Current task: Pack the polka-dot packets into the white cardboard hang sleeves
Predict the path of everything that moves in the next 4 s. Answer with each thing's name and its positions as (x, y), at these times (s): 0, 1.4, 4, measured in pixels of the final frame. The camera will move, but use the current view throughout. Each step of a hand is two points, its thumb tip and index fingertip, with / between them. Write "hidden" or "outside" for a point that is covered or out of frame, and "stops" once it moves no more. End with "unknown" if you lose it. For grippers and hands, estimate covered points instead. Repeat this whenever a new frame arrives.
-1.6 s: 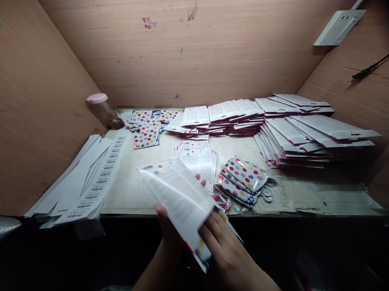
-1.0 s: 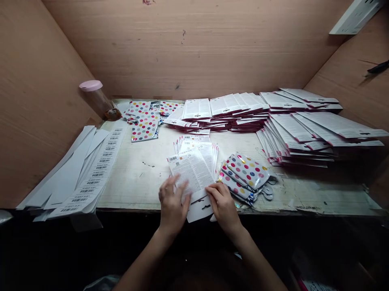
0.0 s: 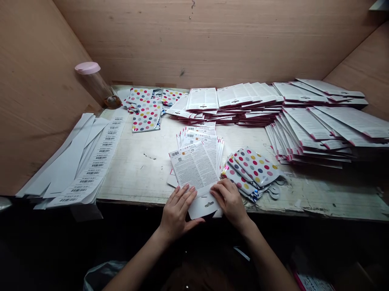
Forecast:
left hand: (204, 221)/(198, 193) (182, 187)/(182, 198) unknown
right hand: (214, 190)/(212, 191) (210, 197)/(202, 182) (252, 174)/(251, 160)

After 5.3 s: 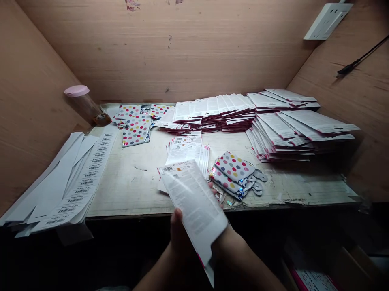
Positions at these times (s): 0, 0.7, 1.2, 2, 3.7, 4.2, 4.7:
white cardboard hang sleeve: (193, 206) (185, 186) (185, 187) (188, 188) (214, 103) stops
white cardboard hang sleeve: (184, 154) hidden hidden hidden (182, 167) (181, 167) (173, 164)
left hand: (172, 203)/(202, 186) (185, 228)/(187, 205) (189, 230)/(183, 203) (190, 229)/(184, 206) (178, 180)/(163, 169) (176, 180)/(162, 170) (176, 194)/(166, 190)
right hand: (190, 217)/(180, 214) (200, 198)/(197, 200) (198, 200)/(198, 204) (196, 236)/(195, 242) unknown

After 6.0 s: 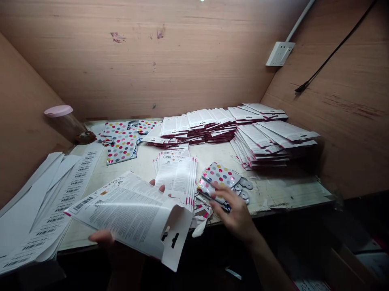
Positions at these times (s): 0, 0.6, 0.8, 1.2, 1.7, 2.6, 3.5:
white cardboard hang sleeve: (131, 214) (133, 215) (132, 219) (135, 218) (162, 226) (166, 206) (170, 200)
polka-dot packet: (219, 177) (199, 228) (192, 227) (194, 225) hidden hidden hidden
left hand: (94, 230)/(143, 188) (102, 218)/(144, 185) (102, 223)/(147, 187) (107, 220)/(151, 188) (150, 217)/(176, 201) (182, 260)/(175, 225) (171, 239)/(175, 234)
right hand: (213, 206)/(209, 197) (213, 237)/(195, 221) (200, 237)/(183, 218) (188, 250)/(170, 226) (181, 261)/(168, 249) (191, 214)/(188, 219) (191, 227)/(186, 228)

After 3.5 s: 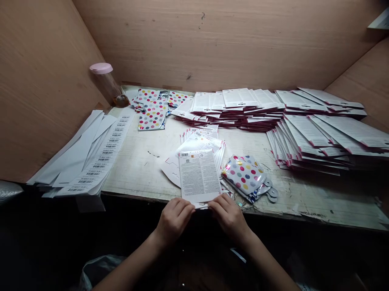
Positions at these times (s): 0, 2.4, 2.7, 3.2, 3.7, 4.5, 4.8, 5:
white cardboard hang sleeve: (199, 175) (238, 97) stops
white cardboard hang sleeve: hidden (166, 187) (173, 187) (190, 188) (203, 198) (196, 175) stops
left hand: (191, 210)/(196, 206) (138, 193)/(180, 160) (144, 188)/(186, 168) (187, 208)/(204, 174) (191, 195)/(215, 192) (201, 212)/(200, 192) (201, 212)/(199, 192) (201, 212)/(198, 189)
right hand: (212, 205)/(206, 204) (232, 190)/(236, 169) (254, 204)/(253, 185) (221, 234)/(210, 208) (203, 227)/(196, 202) (213, 188)/(210, 190) (212, 186)/(209, 190) (211, 189)/(210, 194)

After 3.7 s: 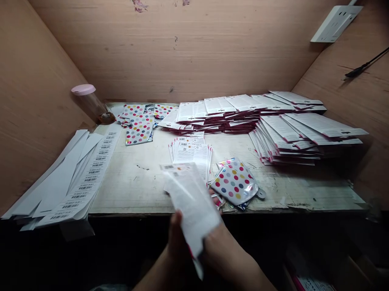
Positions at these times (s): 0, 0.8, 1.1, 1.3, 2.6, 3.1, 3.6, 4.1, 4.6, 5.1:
white cardboard hang sleeve: (191, 206) (186, 184) (186, 184) (186, 184) (181, 177) (190, 159) (234, 99) stops
white cardboard hang sleeve: (190, 153) (190, 153) (190, 153) (190, 153) (190, 153) (190, 153) (187, 168) (172, 163) (175, 200) (152, 202)
left hand: (179, 205)/(205, 198) (196, 221)/(192, 200) (196, 221)/(192, 200) (196, 221)/(189, 197) (177, 202)/(171, 197) (153, 176)/(160, 177) (180, 170)/(168, 161) (176, 190)/(164, 176) (169, 261)/(184, 215) (126, 214)/(168, 175)
right hand: (195, 236)/(185, 211) (204, 194)/(202, 196) (204, 192)/(202, 197) (203, 196)/(202, 201) (197, 198)/(193, 196) (217, 164)/(207, 150) (225, 128)/(227, 108) (203, 198)/(198, 187) (208, 215)/(189, 215) (228, 202)/(231, 182)

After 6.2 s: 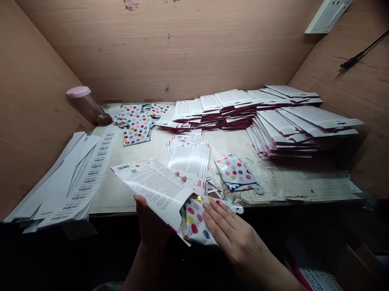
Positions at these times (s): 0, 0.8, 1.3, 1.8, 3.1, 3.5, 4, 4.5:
white cardboard hang sleeve: (155, 191) (155, 189) (163, 192) (177, 205) (192, 187) stops
polka-dot packet: (201, 221) (199, 224) (194, 236) hidden hidden hidden hidden hidden
left hand: (137, 194)/(172, 172) (140, 193)/(173, 173) (137, 194)/(178, 174) (161, 202)/(188, 189) (202, 229)/(196, 200) stops
right hand: (220, 234)/(199, 217) (212, 243)/(199, 221) (199, 254)/(187, 217) (187, 251)/(179, 230) (209, 195)/(209, 200) (216, 208)/(208, 204) (211, 201)/(209, 203) (208, 195)/(208, 199)

